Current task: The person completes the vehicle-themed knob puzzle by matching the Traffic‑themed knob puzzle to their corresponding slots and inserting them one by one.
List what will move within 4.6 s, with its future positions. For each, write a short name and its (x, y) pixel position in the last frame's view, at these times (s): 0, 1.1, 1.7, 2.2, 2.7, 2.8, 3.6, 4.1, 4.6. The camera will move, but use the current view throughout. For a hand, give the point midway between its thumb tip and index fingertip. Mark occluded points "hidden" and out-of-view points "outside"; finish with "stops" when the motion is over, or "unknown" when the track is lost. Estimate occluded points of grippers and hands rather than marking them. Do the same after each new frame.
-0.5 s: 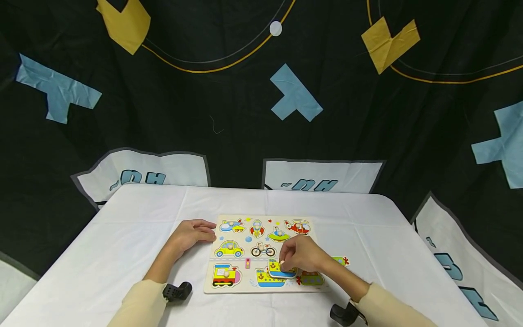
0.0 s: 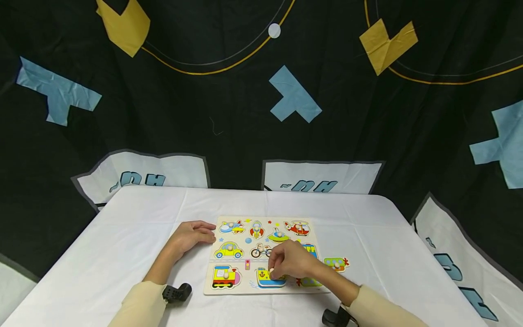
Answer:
right hand: (266, 272) (263, 275) (267, 270) (294, 251) (319, 251) (321, 253) (328, 265) stops

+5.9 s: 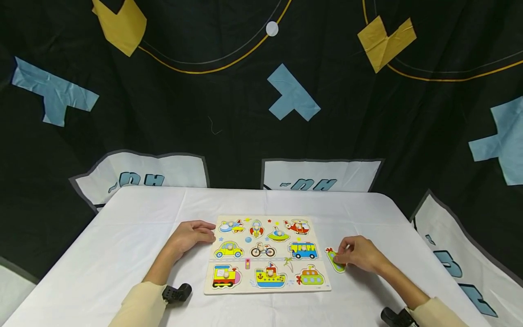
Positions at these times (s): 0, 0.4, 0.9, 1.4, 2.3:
green submarine puzzle piece: (336, 261) (335, 260) (332, 261) (320, 269) (311, 278)
right hand: (330, 258) (330, 257) (325, 255) (312, 263) (302, 272)

